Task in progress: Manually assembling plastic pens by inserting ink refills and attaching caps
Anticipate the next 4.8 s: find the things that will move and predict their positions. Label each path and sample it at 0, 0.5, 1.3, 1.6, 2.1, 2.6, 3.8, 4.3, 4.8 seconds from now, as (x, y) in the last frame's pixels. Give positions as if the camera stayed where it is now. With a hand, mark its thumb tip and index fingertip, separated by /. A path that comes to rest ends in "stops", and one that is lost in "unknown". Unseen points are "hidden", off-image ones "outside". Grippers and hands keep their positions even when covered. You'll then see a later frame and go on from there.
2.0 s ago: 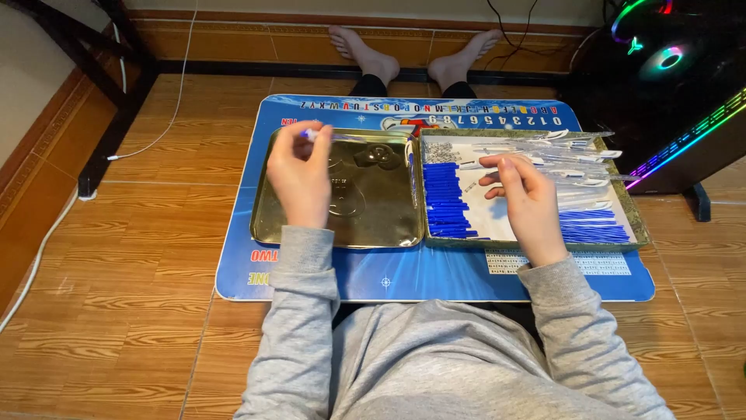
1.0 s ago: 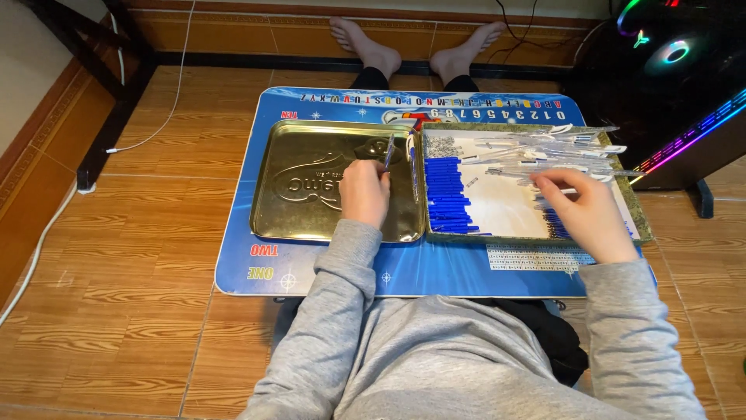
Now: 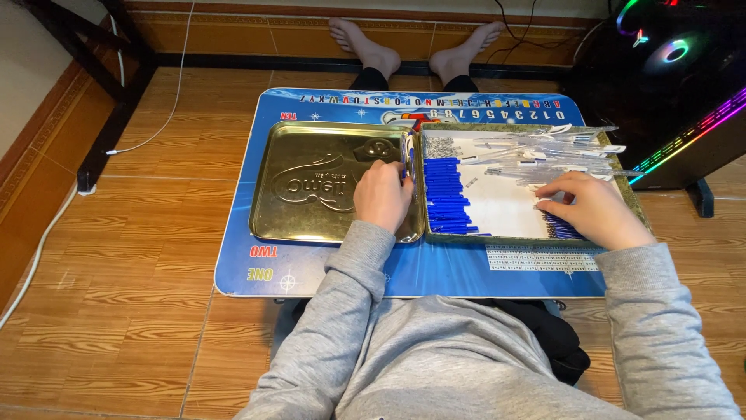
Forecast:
assembled clear pen with blue parts: (404, 157) (406, 153) (407, 147) (401, 142) stops
clear pen barrel with white clip: hidden (556, 200) (556, 202) (541, 173) (444, 136) (448, 145) (436, 157) (452, 163) (445, 162)
left hand: (406, 181)/(400, 169) (409, 173)/(404, 167) (410, 165)/(406, 161) (453, 161)/(453, 147) (442, 148)/(446, 131) (447, 155)/(452, 137) (443, 161)/(455, 142) (460, 167)/(464, 158) (461, 163)/(464, 156)
right hand: (542, 205)/(541, 195) (542, 212)/(544, 203) (540, 209)/(540, 198) (531, 180)/(533, 168) (476, 199)/(463, 194) (472, 194)/(464, 187) (484, 188)/(475, 181) (478, 143)/(491, 128) (467, 149)/(481, 134)

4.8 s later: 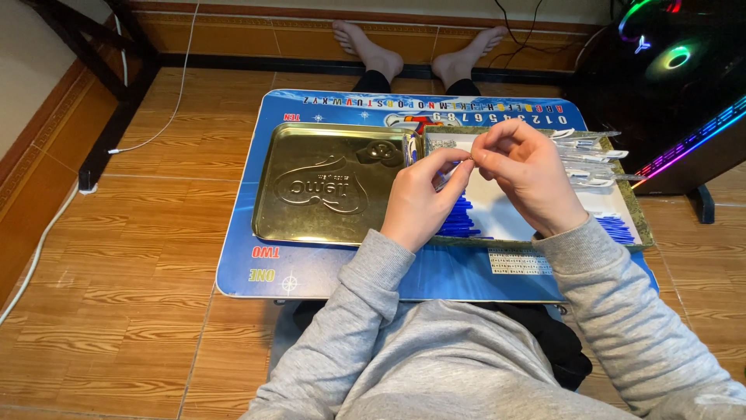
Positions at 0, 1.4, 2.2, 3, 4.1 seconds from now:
clear pen barrel with white clip: (452, 167) (445, 166) (445, 170) (442, 171) (456, 190)
thin blue ink refill: hidden hidden hidden (556, 216) (509, 197)
left hand: (469, 168)/(471, 161) (463, 166)/(463, 158) (460, 169)/(466, 160) (461, 171)/(462, 163) (483, 189)/(480, 186)
right hand: (475, 155)/(489, 140) (567, 137)/(575, 134) (460, 219)/(462, 212) (557, 220)/(556, 213) (521, 205)/(514, 200)

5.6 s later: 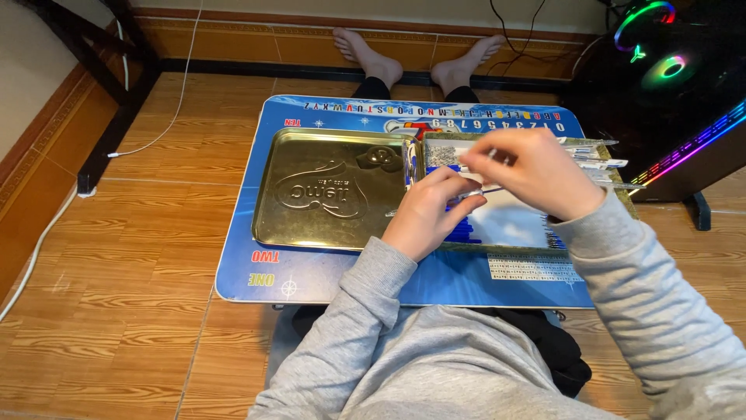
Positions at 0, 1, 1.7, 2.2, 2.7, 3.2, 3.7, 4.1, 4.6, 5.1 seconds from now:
clear pen barrel with white clip: (456, 197) (436, 177) (431, 178) (435, 175) (435, 173) (447, 156) (368, 115) (347, 143) (368, 146) (386, 149)
blue plastic pen cap: hidden (454, 205) (477, 170) (484, 152) (462, 158) (458, 144) (380, 99) hidden hidden hidden
left hand: (480, 201)/(477, 191) (460, 179)/(453, 165) (453, 174)/(455, 165) (454, 170)/(455, 165) (454, 168)/(456, 160) (456, 162)/(453, 143) (371, 117)/(370, 112) (345, 152)/(343, 147) (369, 160)/(363, 158) (389, 161)/(382, 166)
right hand: (473, 159)/(470, 160) (448, 217)/(463, 202) (466, 178)/(460, 171) (466, 163)/(463, 144) (474, 153)/(476, 144) (496, 156)/(476, 147) (505, 166)/(486, 167) (502, 166)/(484, 166) (499, 168)/(483, 169) (555, 177)/(556, 167)

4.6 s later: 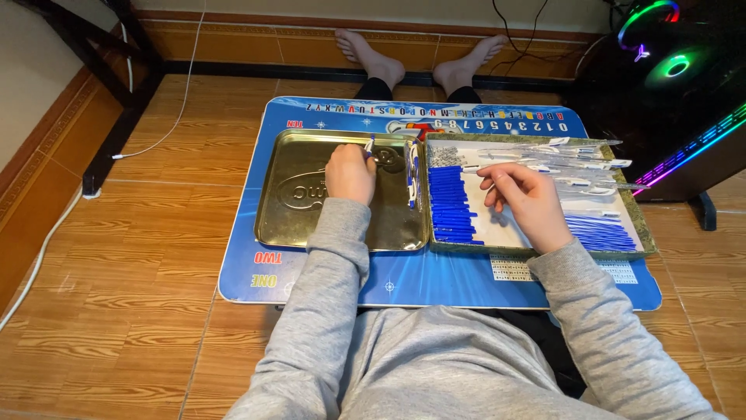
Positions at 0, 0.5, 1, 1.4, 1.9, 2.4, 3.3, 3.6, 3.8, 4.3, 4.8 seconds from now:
clear pen barrel with white clip: (368, 149) (386, 152) (398, 157) stops
clear pen barrel with white clip: hidden hidden (550, 175) (551, 176) (552, 181) (493, 148) (441, 132) (442, 132) (444, 132) (439, 137) (430, 146)
left hand: (370, 163)/(365, 161) (390, 164)/(383, 169) (405, 168)/(398, 176) (410, 170)/(404, 172) (408, 165)/(402, 157) (470, 158)/(467, 142) (448, 137)/(447, 135) (451, 139)/(450, 140) (451, 141)/(451, 140) (443, 145)/(450, 123) (445, 147)/(445, 137)
right hand: (498, 170)/(482, 171) (555, 179)/(556, 169) (559, 181)/(563, 168) (555, 181)/(561, 171) (558, 185)/(561, 177) (509, 162)/(507, 157) (451, 158)/(453, 150) (449, 157)/(455, 152) (449, 158)/(460, 156) (458, 141)/(457, 137) (461, 137)/(452, 128)

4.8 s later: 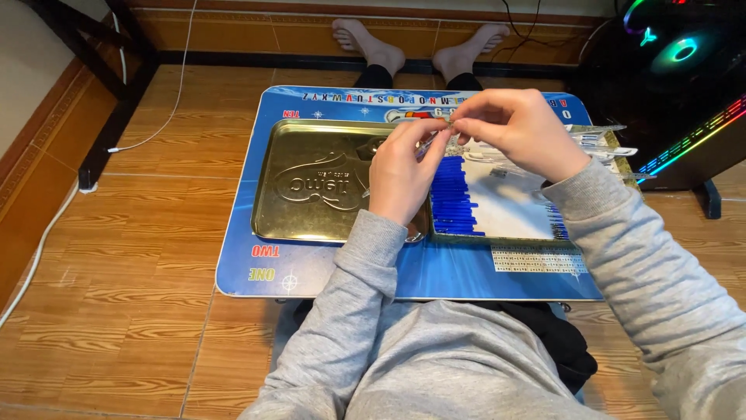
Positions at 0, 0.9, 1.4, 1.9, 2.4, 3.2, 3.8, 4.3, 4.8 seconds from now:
clear pen barrel with white clip: (431, 135) (423, 140) (417, 137) (420, 140) (422, 141) (458, 168) (463, 170) (437, 154) (440, 164)
thin blue ink refill: hidden hidden hidden hidden (569, 207) (498, 161) (500, 165) hidden hidden
blue plastic pen cap: hidden hidden hidden hidden hidden hidden hidden (455, 201) (473, 166)
left hand: (447, 135)/(447, 126) (443, 137)/(438, 128) (436, 134)/(433, 126) (438, 138)/(434, 131) (440, 140)/(435, 131) (480, 170)/(479, 165) (487, 179)/(483, 164) (459, 150)/(458, 138) (460, 160)/(459, 152)
right hand: (463, 125)/(455, 116) (522, 115)/(528, 112) (551, 132)/(561, 129) (554, 227)/(557, 226) (568, 214)/(566, 209) (501, 170)/(494, 164) (494, 140)/(486, 145) (454, 209)/(457, 201) (470, 173)/(461, 175)

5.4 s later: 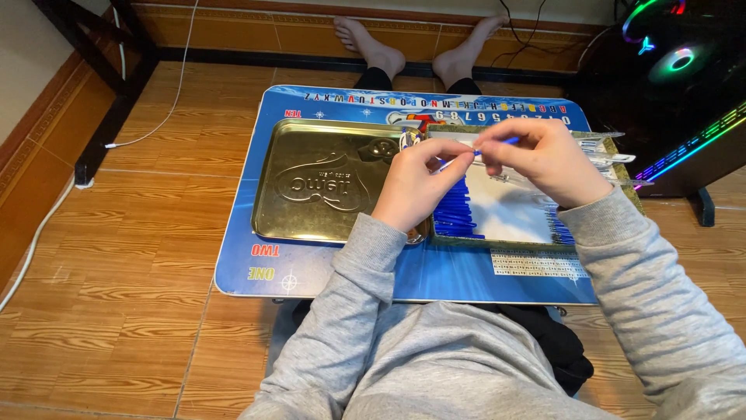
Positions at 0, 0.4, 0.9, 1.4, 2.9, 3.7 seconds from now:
clear pen barrel with white clip: (448, 162) (448, 160) (449, 158) (450, 157) (429, 124) (308, 142)
blue plastic pen cap: (497, 146) (487, 136) (483, 138) (482, 136) (440, 104) hidden
left hand: (468, 159)/(469, 150) (469, 153)/(473, 144) (472, 150)/(475, 142) (474, 150)/(477, 139) (440, 131)/(434, 113) (310, 144)/(304, 140)
right hand: (485, 147)/(479, 142) (490, 130)/(494, 113) (491, 124)/(510, 118) (496, 121)/(514, 113) (522, 147)/(501, 148) (539, 148)/(514, 154)

